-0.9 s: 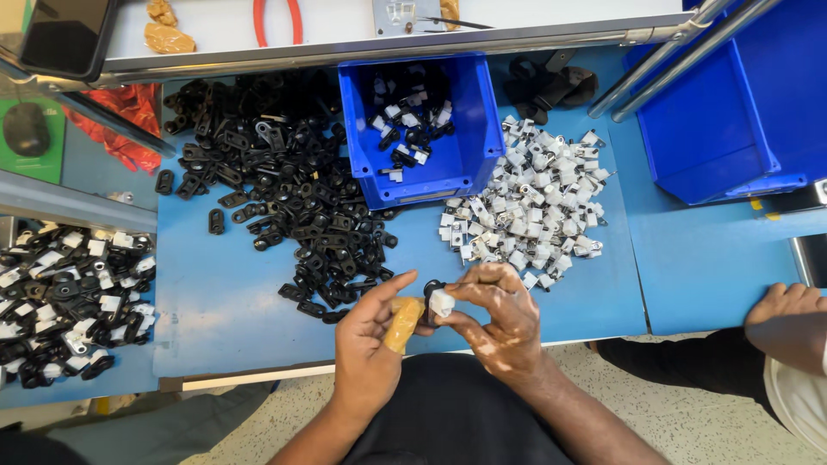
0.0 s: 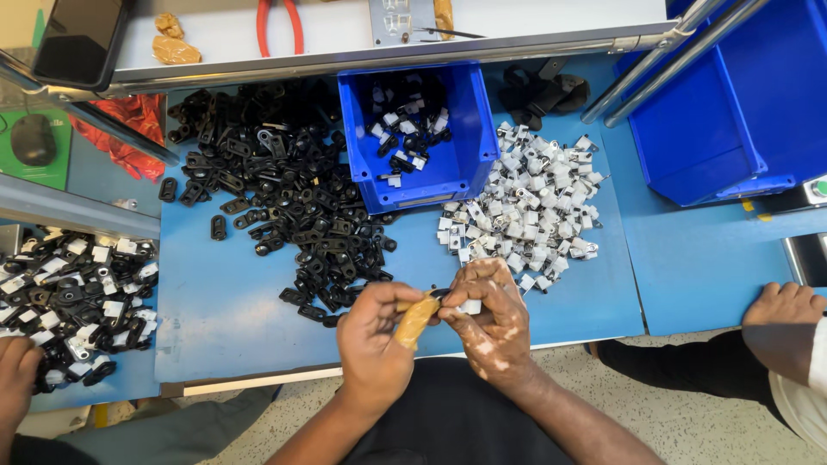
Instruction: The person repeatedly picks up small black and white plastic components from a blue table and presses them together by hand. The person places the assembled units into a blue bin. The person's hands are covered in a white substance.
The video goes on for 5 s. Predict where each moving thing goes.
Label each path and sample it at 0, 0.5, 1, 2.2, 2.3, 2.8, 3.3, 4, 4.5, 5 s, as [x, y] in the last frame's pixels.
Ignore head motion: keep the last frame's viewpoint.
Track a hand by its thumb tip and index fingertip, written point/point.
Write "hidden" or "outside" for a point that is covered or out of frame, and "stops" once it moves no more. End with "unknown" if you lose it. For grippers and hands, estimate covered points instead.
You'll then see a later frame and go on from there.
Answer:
black and white plastic assembly: [455, 302] [449, 304] [450, 318] hidden hidden hidden hidden hidden hidden hidden
black plastic component: hidden hidden hidden hidden hidden hidden hidden [426, 312] [405, 321] [420, 293]
white plastic component: hidden hidden hidden hidden hidden hidden hidden [476, 296] [428, 309] [437, 286]
bunch of white plastic components: [523, 248] [523, 248] [523, 248] [479, 261] [448, 257] [435, 249] stops
left hand: [420, 314]/[415, 293] [430, 309]/[430, 279] [437, 313]/[435, 281] [384, 322]/[347, 269] [386, 319]/[351, 268] [389, 325]/[377, 295] [388, 312]/[389, 300] [420, 301]/[426, 286] [402, 304]/[416, 307] [424, 311]/[419, 276]
right hand: [437, 314]/[448, 303] [430, 343]/[451, 305] [427, 356]/[458, 315] [478, 261]/[513, 250] [449, 269]/[479, 246] [467, 286]/[475, 269] [407, 300]/[388, 282] [480, 304]/[477, 284] [438, 312]/[427, 299] [435, 304]/[440, 275]

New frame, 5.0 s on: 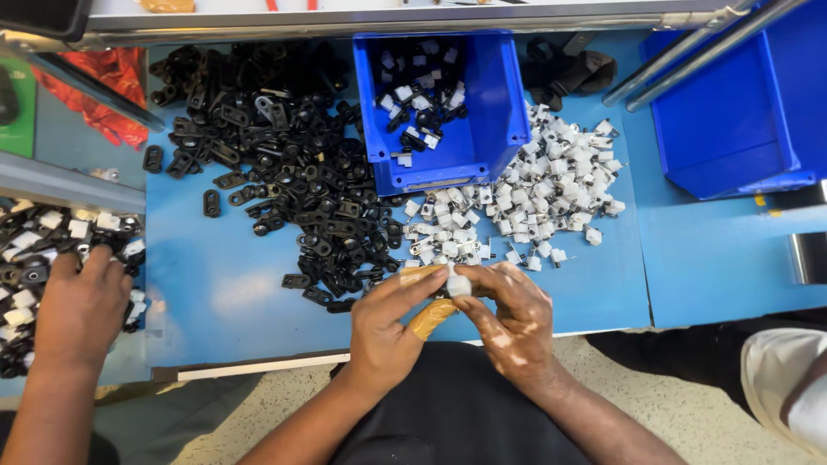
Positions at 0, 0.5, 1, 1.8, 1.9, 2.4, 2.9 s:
black plastic component: [439, 289] [458, 281] [468, 291] [455, 289] [471, 292] [451, 313] hidden
white plastic component: [457, 283] [471, 296] [488, 290] [461, 309] [458, 321] [437, 321] hidden
left hand: [444, 308]/[439, 272] [456, 294]/[448, 266] [451, 291]/[444, 264] [444, 294]/[441, 264] [450, 295]/[444, 273] [387, 291]/[392, 267] [395, 286]/[388, 278]
right hand: [454, 301]/[461, 270] [456, 309]/[477, 287] [471, 305]/[492, 283] [448, 321]/[470, 294] [443, 326]/[473, 301] [428, 337]/[434, 301] [416, 279]/[410, 260]

